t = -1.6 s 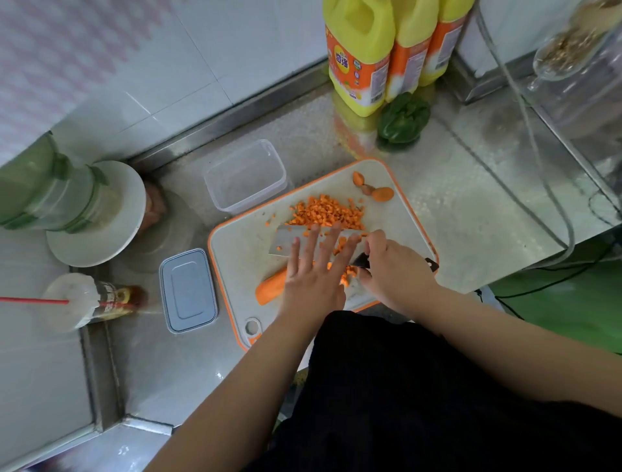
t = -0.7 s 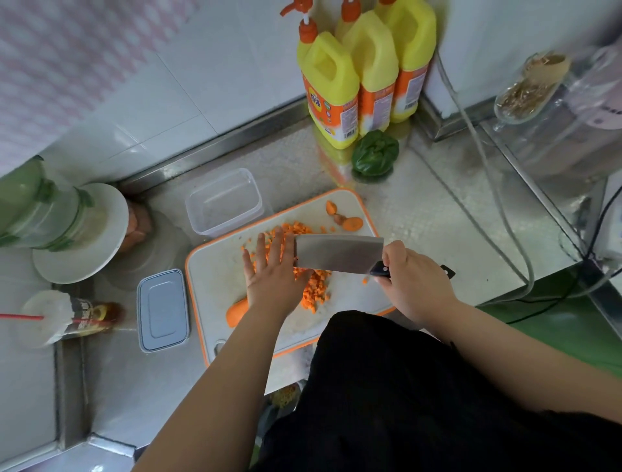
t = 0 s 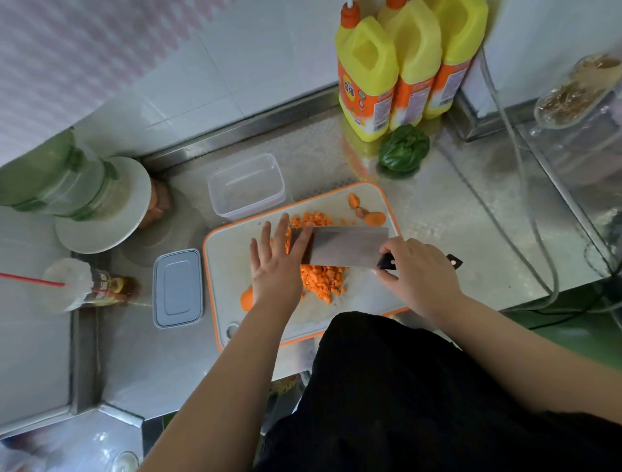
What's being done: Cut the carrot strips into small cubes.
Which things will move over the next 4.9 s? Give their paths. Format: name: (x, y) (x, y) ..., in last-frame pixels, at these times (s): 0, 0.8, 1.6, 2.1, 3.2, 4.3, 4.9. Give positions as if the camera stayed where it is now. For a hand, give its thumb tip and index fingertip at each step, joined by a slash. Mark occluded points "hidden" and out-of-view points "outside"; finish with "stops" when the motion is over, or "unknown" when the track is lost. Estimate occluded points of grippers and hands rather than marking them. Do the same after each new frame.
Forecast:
cleaver with black handle: (355, 248) (331, 252) (277, 283) (253, 289) (271, 301) (271, 292) (267, 302)
carrot piece / carrot strips: (249, 298) (249, 298) (258, 310) (257, 311) (262, 308) (265, 312) (267, 313)
pile of diced carrot: (319, 271) (312, 254) stops
left hand: (278, 269)/(303, 215) (255, 270)/(259, 250) (263, 321)/(256, 308) (260, 320)/(257, 313) (272, 306)/(271, 308) (267, 308)/(270, 307) (265, 310)/(268, 306)
right hand: (380, 271)/(391, 251) (350, 270)/(357, 262) (298, 298)/(306, 298) (278, 298)/(291, 304) (308, 316)/(309, 313) (299, 316)/(301, 310) (296, 317)/(301, 321)

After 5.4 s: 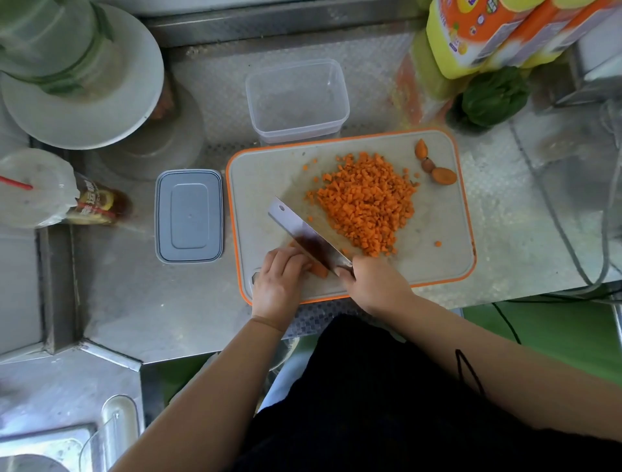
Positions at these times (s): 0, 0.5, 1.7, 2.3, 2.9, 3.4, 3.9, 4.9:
cleaver with black handle: (317, 243) (309, 253) (321, 260) (325, 263) (336, 265) (379, 222) (368, 227) (337, 234)
carrot piece / carrot strips: (313, 265) (311, 267) (309, 263) (317, 255) (314, 246) (312, 254) (321, 243) (318, 243)
left hand: (302, 262)/(305, 259) (299, 260)/(300, 258) (301, 269)/(301, 264) (258, 242)/(262, 233) (305, 222)/(310, 205) (313, 275)/(313, 218) (324, 255)/(314, 220) (323, 250)/(306, 235)
right hand: (338, 265)/(352, 273) (341, 276)/(348, 284) (346, 275)/(356, 283) (367, 300)/(372, 289) (360, 289)/(374, 270) (394, 250)/(407, 243) (388, 259)/(401, 249) (363, 263)/(367, 262)

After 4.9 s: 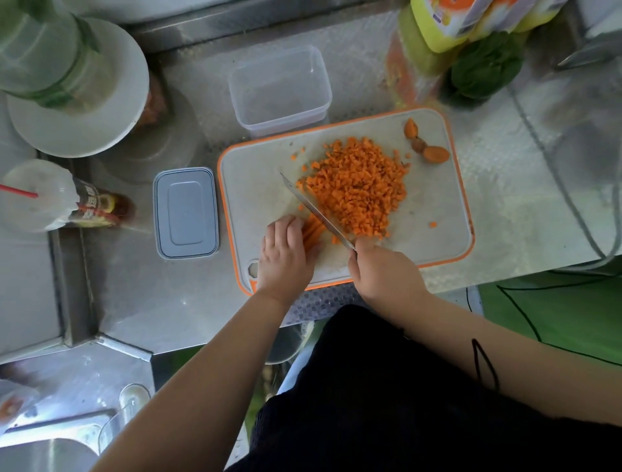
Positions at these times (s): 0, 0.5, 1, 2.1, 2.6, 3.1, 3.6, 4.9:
cleaver with black handle: (325, 220) (333, 212) (319, 223) (321, 212) (307, 225) (311, 224) (303, 223) (298, 237)
carrot piece / carrot strips: (311, 232) (313, 224) (315, 232) (312, 230) (307, 236) (307, 237) (308, 240) (303, 251)
left hand: (316, 238)/(298, 224) (314, 232)/(308, 234) (314, 229)/(309, 232) (310, 235)/(307, 237) (310, 236)/(309, 238) (304, 241)/(301, 241) (306, 241)/(301, 240) (300, 250)/(298, 250)
right hand: (352, 248)/(357, 246) (351, 238)/(361, 247) (353, 253)/(354, 250) (341, 235)/(352, 246) (340, 255)/(342, 256) (336, 245)/(345, 247) (327, 248)/(337, 253) (327, 258)/(335, 261)

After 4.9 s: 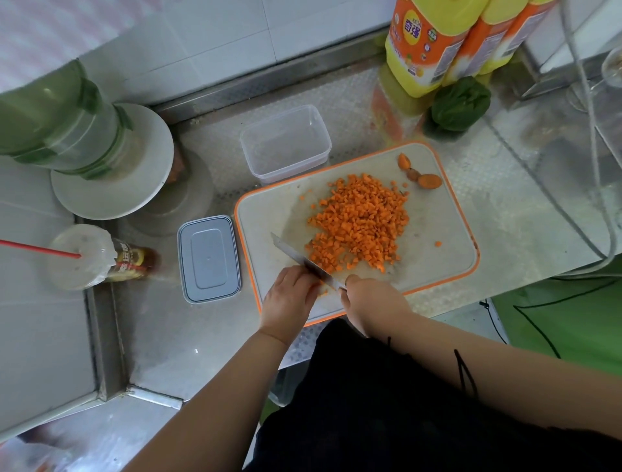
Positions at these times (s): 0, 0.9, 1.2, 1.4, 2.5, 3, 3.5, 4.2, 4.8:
cleaver with black handle: (315, 269) (304, 270) (309, 256) (307, 268) (299, 262) (296, 279) (324, 237) (372, 217) (337, 268)
left hand: (318, 281)/(315, 281) (316, 284)/(314, 284) (313, 284)/(311, 286) (308, 288)/(308, 290) (307, 292)/(310, 293) (297, 292)/(300, 293) (301, 295)/(313, 265) (330, 245)/(326, 240) (245, 249)/(255, 217)
right hand: (345, 285)/(352, 288) (342, 291)/(343, 294) (331, 275)/(345, 283) (334, 284)/(346, 288) (318, 284)/(331, 293) (327, 297)/(336, 302) (334, 259)/(340, 288) (393, 242)/(410, 255) (369, 271)/(389, 278)

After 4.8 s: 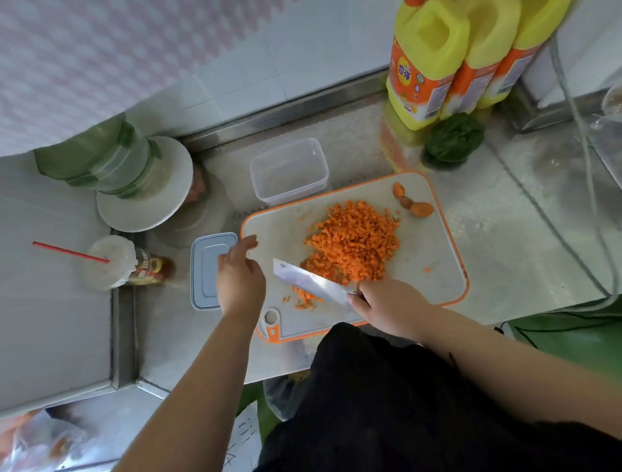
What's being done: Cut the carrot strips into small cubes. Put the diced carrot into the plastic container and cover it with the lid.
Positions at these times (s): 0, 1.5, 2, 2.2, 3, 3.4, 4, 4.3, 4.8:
cleaver with black handle: (321, 287) (311, 243) (328, 229) (341, 241) (420, 246) (420, 218) (387, 223) (381, 236) (388, 239)
clear plastic container: (290, 172) (250, 192) (269, 247) stops
left hand: (241, 264)/(253, 237) (231, 230)/(228, 219) (266, 292)/(267, 296) (271, 291)/(260, 265) (355, 270)/(330, 237) (332, 261)/(333, 236) (354, 248)/(324, 234) (347, 248)/(327, 234) (296, 253)/(294, 240)
right hand: (350, 292)/(369, 300) (327, 260)/(336, 281) (351, 249)/(365, 259) (366, 263)/(384, 256) (458, 264)/(454, 256) (442, 227)/(453, 244) (404, 235)/(406, 250) (391, 243)/(395, 255) (404, 247)/(413, 259)

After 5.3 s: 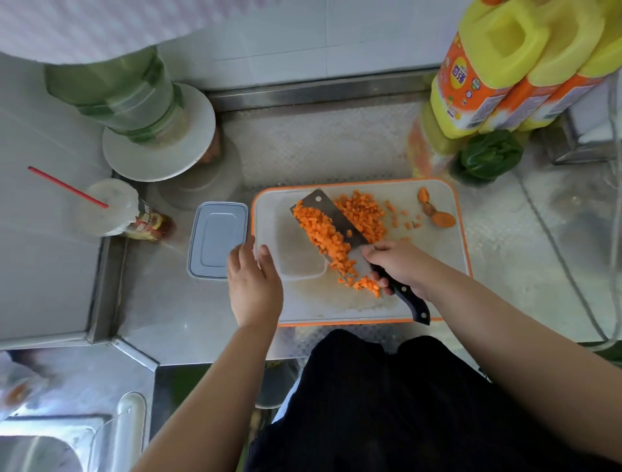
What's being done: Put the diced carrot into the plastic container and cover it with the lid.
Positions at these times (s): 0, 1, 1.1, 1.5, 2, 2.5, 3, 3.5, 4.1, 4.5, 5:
cleaver with black handle: (342, 238) (338, 254) (334, 253) (341, 251) (377, 217) (442, 220) (401, 228) (421, 218) (395, 238) (407, 235) (382, 223)
pile of diced carrot: (340, 236) (363, 251) (363, 251) (363, 251) (363, 251) (363, 251) (363, 251) (363, 251) (361, 246) (368, 247) (349, 229)
left hand: (261, 246)/(257, 239) (329, 237)/(329, 235) (316, 229)/(314, 232) (299, 240)/(310, 208) (298, 239)/(306, 216) (380, 234)/(356, 207) (371, 225)/(347, 203) (371, 227)/(350, 205) (368, 226)/(346, 211) (367, 230)/(348, 210) (402, 263)/(393, 234)
right hand: (361, 250)/(362, 261) (345, 245)/(347, 260) (348, 246)/(351, 262) (357, 246)/(362, 265) (401, 227)/(406, 248) (466, 239)/(469, 245) (426, 255)/(432, 257) (436, 244)/(439, 230) (408, 260)/(402, 269) (418, 260)/(423, 267) (401, 247)/(407, 256)

